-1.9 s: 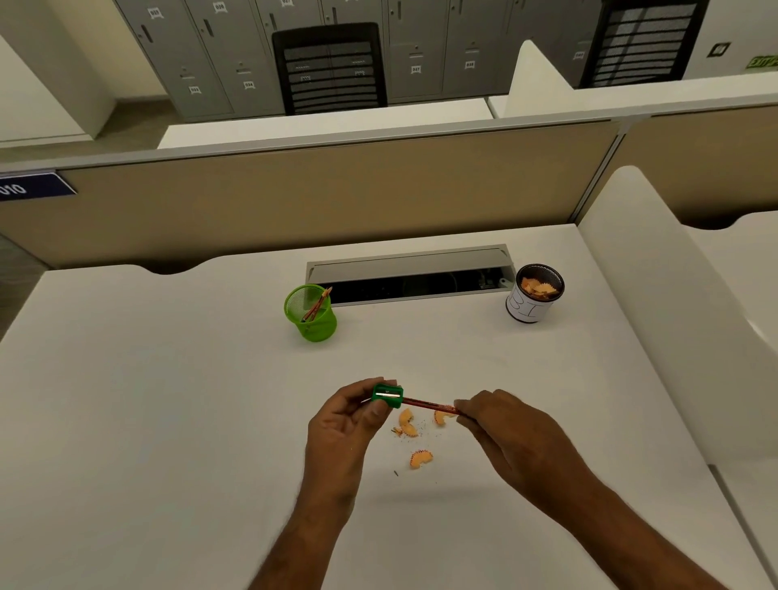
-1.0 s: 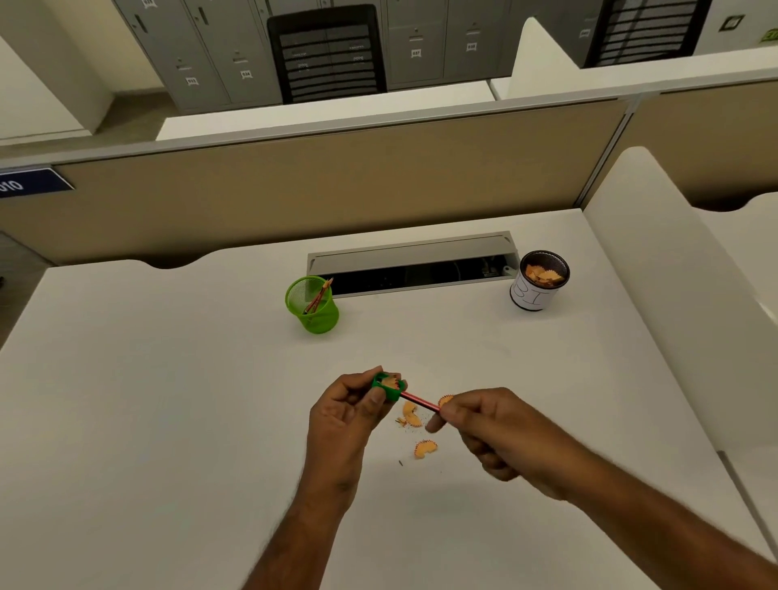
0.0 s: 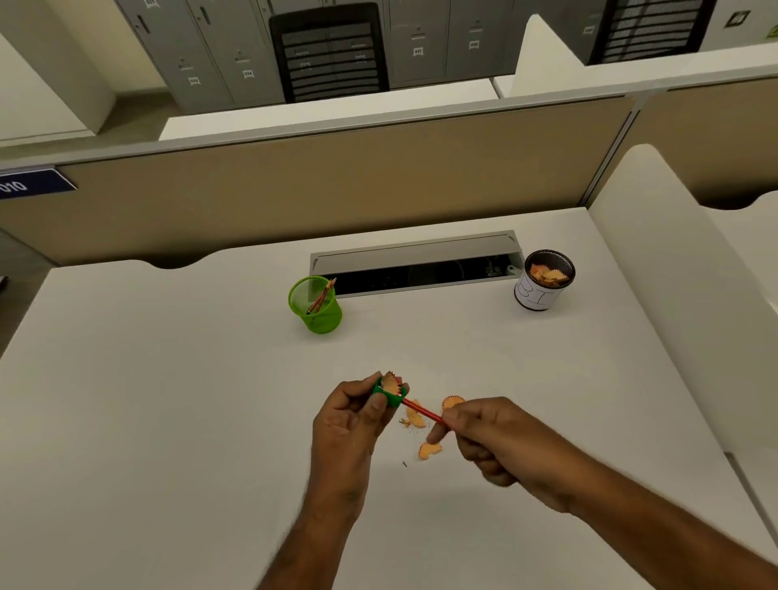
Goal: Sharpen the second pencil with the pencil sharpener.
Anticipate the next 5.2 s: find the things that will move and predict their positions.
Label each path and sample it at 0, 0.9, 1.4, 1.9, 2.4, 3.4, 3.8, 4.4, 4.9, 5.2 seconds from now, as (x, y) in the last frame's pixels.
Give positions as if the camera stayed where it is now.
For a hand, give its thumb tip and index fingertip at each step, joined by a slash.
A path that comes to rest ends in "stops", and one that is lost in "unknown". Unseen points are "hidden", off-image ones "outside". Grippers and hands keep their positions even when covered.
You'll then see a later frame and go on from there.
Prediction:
left hand: (378, 394)/(380, 375) (382, 392)/(384, 373) (379, 391)/(381, 369) (376, 386)/(376, 364) (393, 386)/(394, 367) (386, 389)/(386, 371) (386, 391)/(385, 373) (377, 388)/(378, 371) (381, 385)/(381, 368) (381, 393)/(382, 374)
right hand: (449, 406)/(434, 435) (442, 419)/(437, 446) (439, 418)/(432, 437) (435, 431)/(439, 415) (460, 403)/(441, 427) (459, 416)/(445, 436) (455, 416)/(442, 431) (448, 403)/(433, 424) (457, 407)/(441, 412) (454, 409)/(434, 436)

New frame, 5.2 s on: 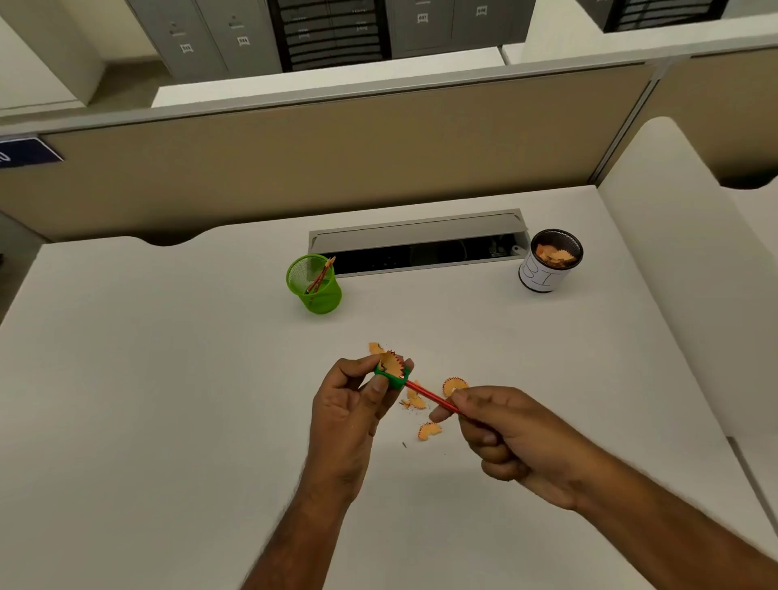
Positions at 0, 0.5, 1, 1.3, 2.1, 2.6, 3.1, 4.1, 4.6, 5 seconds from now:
red and black pencil: (440, 401) (439, 406) (450, 399) (464, 402) (460, 390) (445, 389) (442, 384) (445, 389) stops
right hand: (456, 392)/(434, 419) (444, 388)/(426, 421) (461, 406)/(455, 412) (474, 410)/(473, 411) (466, 404)/(470, 398) (459, 392)/(446, 402) (451, 405)/(446, 391) (463, 380)/(447, 405) (454, 404)/(465, 398) (455, 403)/(452, 394)

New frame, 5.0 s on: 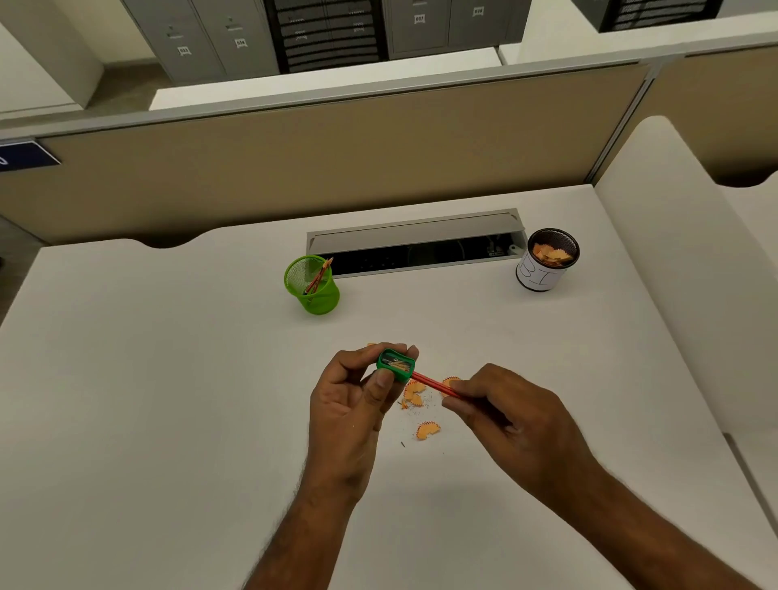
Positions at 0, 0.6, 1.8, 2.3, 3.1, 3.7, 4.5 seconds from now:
green pencil sharpener: (395, 364) (393, 367) (378, 349) (379, 353) (382, 358) (394, 363) (400, 366)
red and black pencil: (445, 389) (448, 394) (455, 411) (451, 404) (453, 393) (439, 381) (443, 408)
left hand: (383, 368)/(384, 347) (383, 371)/(382, 350) (367, 354)/(371, 335) (399, 390)/(410, 373) (372, 364)/(372, 342) (385, 368)/(381, 346) (387, 368)/(391, 349)
right hand: (451, 403)/(449, 393) (444, 398)/(447, 397) (459, 404)/(454, 447) (456, 412)/(450, 437) (457, 395)/(452, 400) (448, 390)/(443, 379) (444, 387)/(436, 423)

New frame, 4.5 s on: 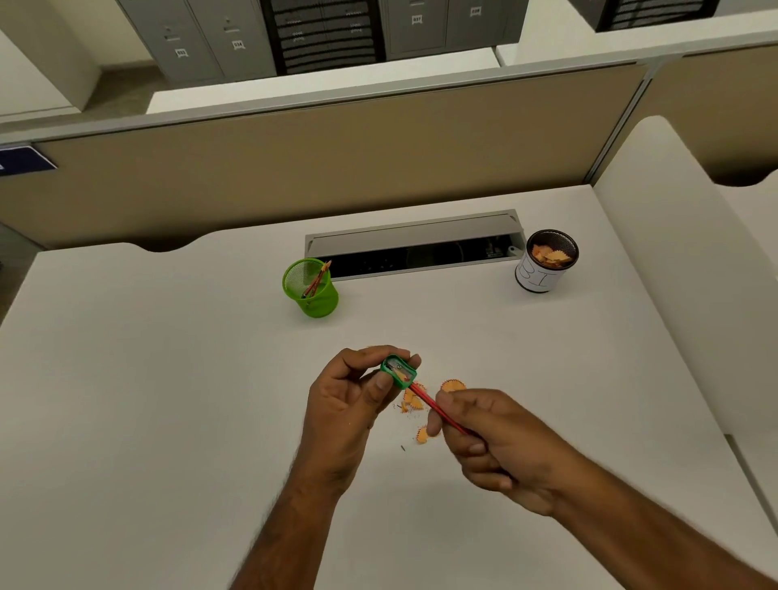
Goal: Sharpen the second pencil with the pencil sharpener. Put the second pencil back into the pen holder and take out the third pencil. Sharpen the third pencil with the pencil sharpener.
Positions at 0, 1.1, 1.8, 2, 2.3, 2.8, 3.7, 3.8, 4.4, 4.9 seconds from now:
green pencil sharpener: (399, 371) (381, 385) (378, 388) (375, 386) (378, 387) (373, 385) (392, 381) (389, 378) (381, 387) (392, 362)
red and black pencil: (442, 412) (413, 300) (317, 276) (315, 279) (315, 279) hidden hidden hidden hidden hidden
red and black pencil: hidden hidden hidden (318, 283) (320, 278) (334, 242) (433, 388) (440, 388) (447, 390) (449, 386)
left hand: (386, 374)/(390, 354) (383, 389)/(381, 374) (381, 394)/(376, 380) (377, 392)/(372, 378) (381, 393)/(376, 379) (374, 392)/(370, 377) (386, 395)/(381, 367) (386, 390)/(386, 364) (377, 395)/(377, 370) (386, 376)/(372, 348)
right hand: (443, 392)/(436, 429) (412, 297)/(410, 294) (313, 272)/(310, 257) (344, 270)/(328, 249) (335, 267)/(325, 266) (346, 221)/(348, 222) (436, 391)/(429, 388) (441, 393)/(436, 391) (450, 393)/(438, 384) (440, 393)/(441, 384)

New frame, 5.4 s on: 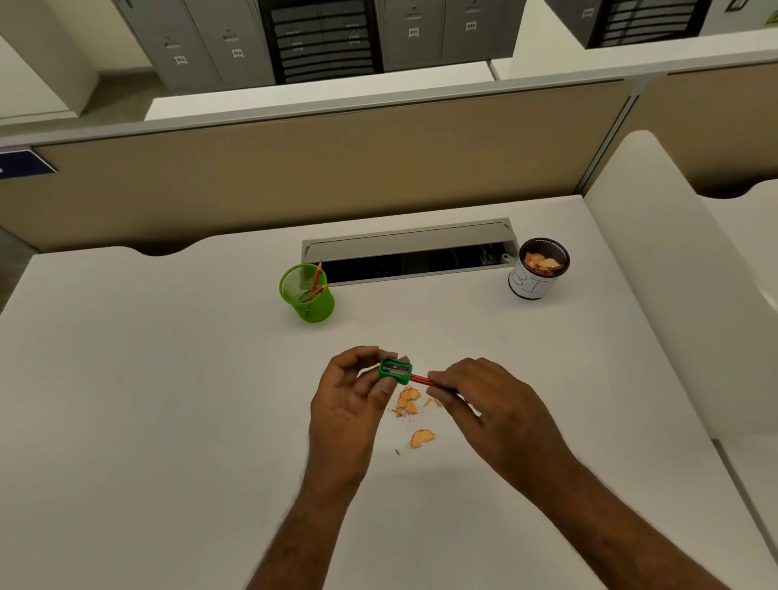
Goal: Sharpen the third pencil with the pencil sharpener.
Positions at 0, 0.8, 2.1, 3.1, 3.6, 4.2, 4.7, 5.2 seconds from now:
red and black pencil: (430, 383) (440, 401) (421, 389) (414, 397) (434, 416) (452, 416) (433, 398) (433, 398)
left hand: (390, 380)/(377, 351) (383, 380)/(382, 356) (377, 380)/(372, 356) (379, 384)/(377, 363) (395, 377)/(389, 361) (388, 383)/(405, 365) (377, 371)/(375, 351) (388, 383)/(384, 358)
right hand: (434, 392)/(431, 380) (454, 386)/(441, 419) (436, 385)/(419, 394) (426, 390)/(417, 416) (433, 413)/(436, 433) (444, 408)/(443, 429) (428, 402)/(439, 407) (425, 387)/(422, 412)

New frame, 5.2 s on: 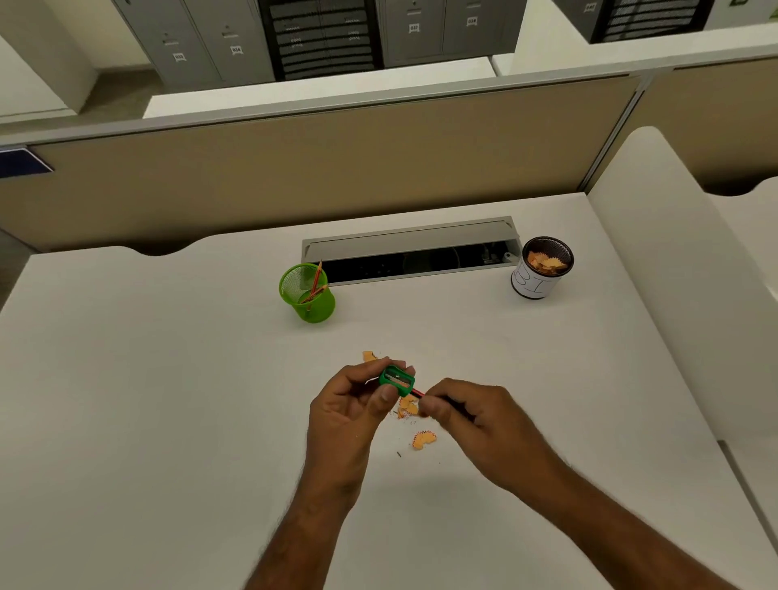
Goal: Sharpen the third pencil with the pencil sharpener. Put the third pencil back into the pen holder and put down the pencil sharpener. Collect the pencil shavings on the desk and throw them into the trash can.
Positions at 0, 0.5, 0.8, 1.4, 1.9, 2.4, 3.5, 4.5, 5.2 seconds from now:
green pencil sharpener: (396, 381) (390, 374) (397, 378) (396, 381) (367, 363) (375, 387) (365, 378) (384, 316) (390, 284)
red and black pencil: (436, 403) (437, 397) (441, 412) (439, 420) (455, 431) (391, 280) (308, 293) hidden hidden
left hand: (391, 387)/(386, 362) (382, 380)/(378, 355) (388, 383)/(386, 357) (385, 385)/(388, 362) (360, 369)/(359, 346) (383, 392)/(379, 371) (369, 382)/(363, 367) (380, 322)/(380, 318) (387, 291)/(384, 285)
right hand: (428, 391)/(425, 416) (442, 416)/(437, 394) (446, 394)/(435, 423) (434, 399)/(428, 437) (444, 411)/(434, 445) (396, 266)/(393, 263) (371, 292)/(365, 285) (452, 396)/(449, 383) (453, 388)/(452, 389)

